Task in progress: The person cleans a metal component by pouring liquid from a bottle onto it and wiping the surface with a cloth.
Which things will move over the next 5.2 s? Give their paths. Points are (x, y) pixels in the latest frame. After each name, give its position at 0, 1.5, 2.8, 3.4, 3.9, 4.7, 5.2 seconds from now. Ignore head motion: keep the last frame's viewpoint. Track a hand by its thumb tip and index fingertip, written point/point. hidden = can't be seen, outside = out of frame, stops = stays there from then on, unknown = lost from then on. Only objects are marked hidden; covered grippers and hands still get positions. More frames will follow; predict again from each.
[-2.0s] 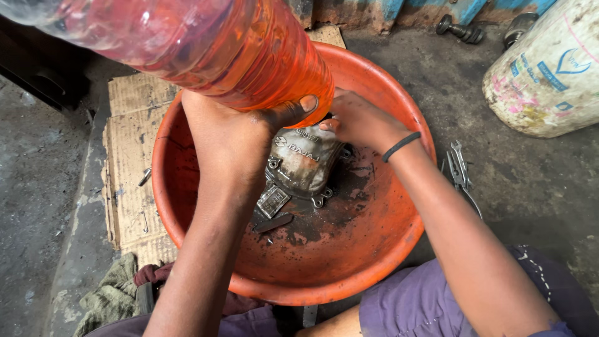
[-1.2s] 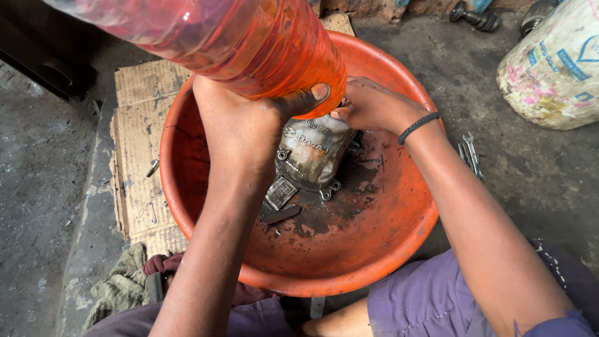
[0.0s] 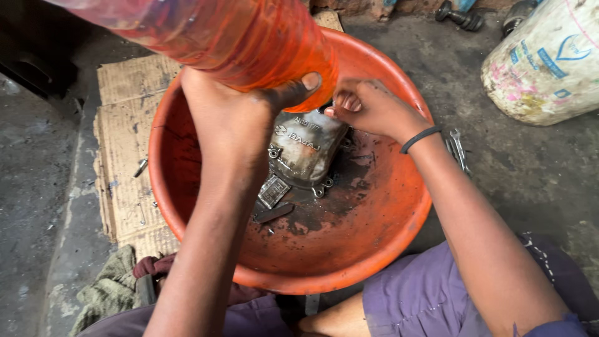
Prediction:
clear plastic bottle of orange liquid: (234, 37) (246, 35) (238, 44) (237, 38) (230, 36) (242, 37) (236, 39)
left hand: (320, 85)/(279, 38) (326, 74)/(282, 34) (313, 73)/(266, 31) (312, 70)/(266, 31) (305, 68)/(264, 30) (308, 72)/(264, 31) (303, 81)/(254, 27)
right hand: (325, 117)/(338, 112) (325, 89)/(333, 89) (338, 122)/(331, 102) (339, 128)/(336, 105) (339, 121)/(331, 102) (337, 125)/(326, 109) (330, 121)/(323, 102)

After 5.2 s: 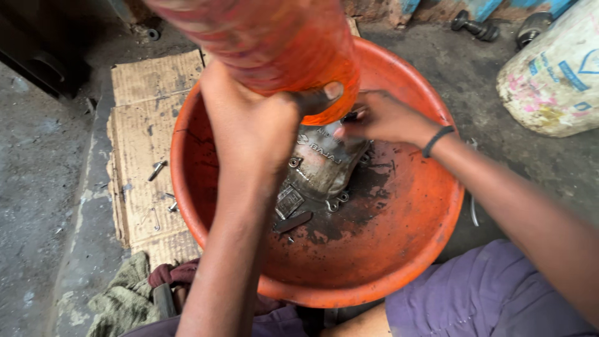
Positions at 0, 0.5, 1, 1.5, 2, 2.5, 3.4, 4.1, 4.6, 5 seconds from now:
clear plastic bottle of orange liquid: (270, 42) (263, 37) (256, 13) (247, 27) (273, 29) (269, 25) (276, 36) (232, 9) (226, 18) (219, 18)
left hand: (336, 88)/(289, 30) (326, 86)/(281, 32) (331, 81)/(278, 23) (326, 83)/(278, 27) (349, 79)/(297, 25) (345, 72)/(300, 23) (344, 74)/(298, 34) (319, 60)/(258, 12) (307, 57)/(251, 14) (311, 53)/(251, 18)
right hand: (342, 129)/(334, 109) (333, 119)/(328, 106) (325, 119)/(325, 105) (327, 117)/(325, 105) (341, 98)/(337, 96) (325, 98)/(313, 77) (347, 91)/(337, 78) (320, 74)/(316, 52) (315, 84)/(310, 74) (308, 97)/(309, 83)

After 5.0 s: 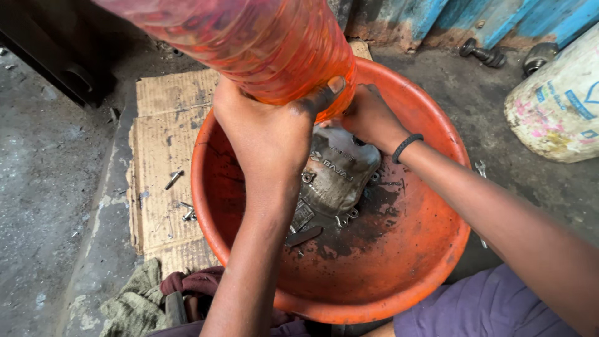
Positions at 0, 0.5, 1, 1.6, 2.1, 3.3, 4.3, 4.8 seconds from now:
clear plastic bottle of orange liquid: (257, 47) (276, 57) (278, 57) (274, 54) (267, 42) (251, 28) (251, 38) (249, 46)
left hand: (338, 81)/(286, 48) (336, 86)/(289, 51) (335, 87)/(285, 49) (335, 85)/(285, 48) (339, 84)/(289, 45) (318, 81)/(267, 37) (305, 76)/(255, 34) (286, 75)/(246, 36)
right hand: (326, 115)/(327, 103) (322, 133)/(319, 107) (327, 132)/(321, 110) (317, 118)/(313, 102) (322, 122)/(322, 106) (317, 171)/(341, 100) (311, 136)/(356, 79) (315, 139)/(361, 83)

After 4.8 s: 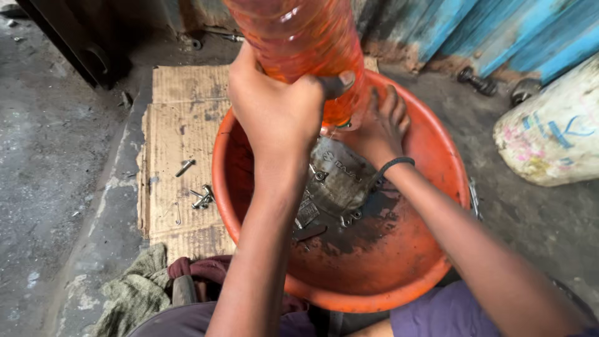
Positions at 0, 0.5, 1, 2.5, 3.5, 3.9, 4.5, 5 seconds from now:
clear plastic bottle of orange liquid: (301, 45) (238, 39) (202, 58) (223, 54) (269, 49) (270, 52) (258, 47) (260, 53)
metal Bajaj engine cover: (341, 176) (341, 176) (341, 176) (341, 176) (341, 176) (341, 176) (341, 176) (343, 188)
left hand: (329, 74)/(300, 36) (296, 94)/(260, 55) (278, 120)/(251, 85) (314, 118)/(273, 80) (341, 121)/(299, 78) (337, 122)/(300, 74) (324, 119)/(286, 77) (321, 116)/(283, 77)
right hand: (327, 138)/(373, 91) (314, 147)/(374, 93) (327, 156)/(381, 81) (333, 173)/(364, 103) (330, 162)/(371, 98) (329, 152)/(361, 93) (303, 175)/(313, 106) (313, 183)/(317, 118)

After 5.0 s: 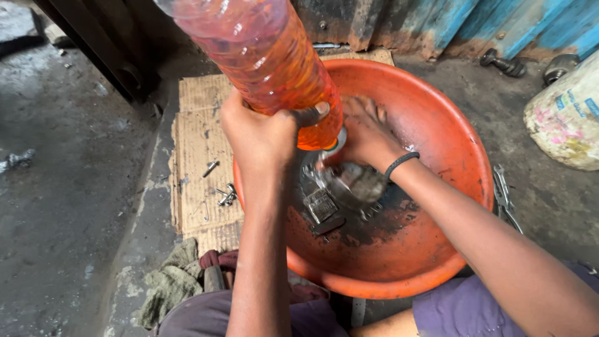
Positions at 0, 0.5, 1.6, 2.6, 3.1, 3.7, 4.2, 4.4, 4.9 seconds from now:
clear plastic bottle of orange liquid: (262, 56) (244, 51) (311, 60) (302, 69) (298, 67) (305, 73) (309, 77) (315, 75) (317, 72)
metal Bajaj engine cover: (350, 178) (355, 166) stops
left hand: (320, 108)/(284, 76) (315, 97)/(278, 72) (357, 111)/(324, 70) (337, 109)/(305, 79) (332, 108)/(306, 77) (335, 112)/(309, 80) (337, 115)/(311, 80) (344, 115)/(320, 75) (335, 116)/(324, 73)
right hand: (322, 175)/(322, 115) (362, 142)/(347, 132) (354, 159)/(346, 136) (330, 166)/(328, 154) (334, 161)/(325, 159) (346, 165)/(334, 159) (344, 169)/(338, 154) (361, 199)/(356, 178) (371, 202)/(353, 189)

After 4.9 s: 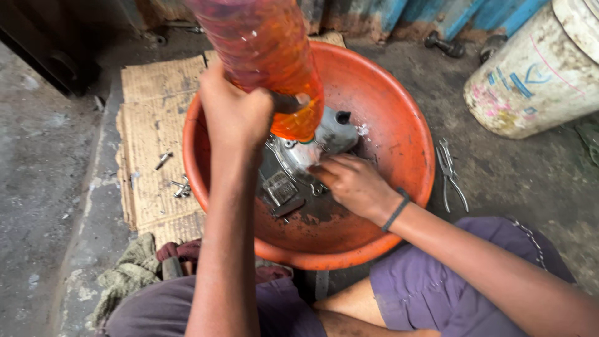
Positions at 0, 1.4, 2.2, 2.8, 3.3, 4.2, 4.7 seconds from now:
clear plastic bottle of orange liquid: (262, 51) (274, 55) (277, 53) (264, 44) (243, 36) (230, 40) (275, 41)
left hand: (285, 96)/(269, 52) (303, 101)/(282, 59) (311, 102)/(291, 60) (306, 97)/(289, 57) (301, 89)/(280, 54) (313, 88)/(279, 52) (342, 93)/(308, 56)
right hand: (333, 181)/(315, 170) (315, 168)/(331, 134) (337, 172)/(363, 124) (301, 150)/(370, 112) (321, 134)/(383, 116) (371, 127)/(372, 126) (357, 128)/(360, 130)

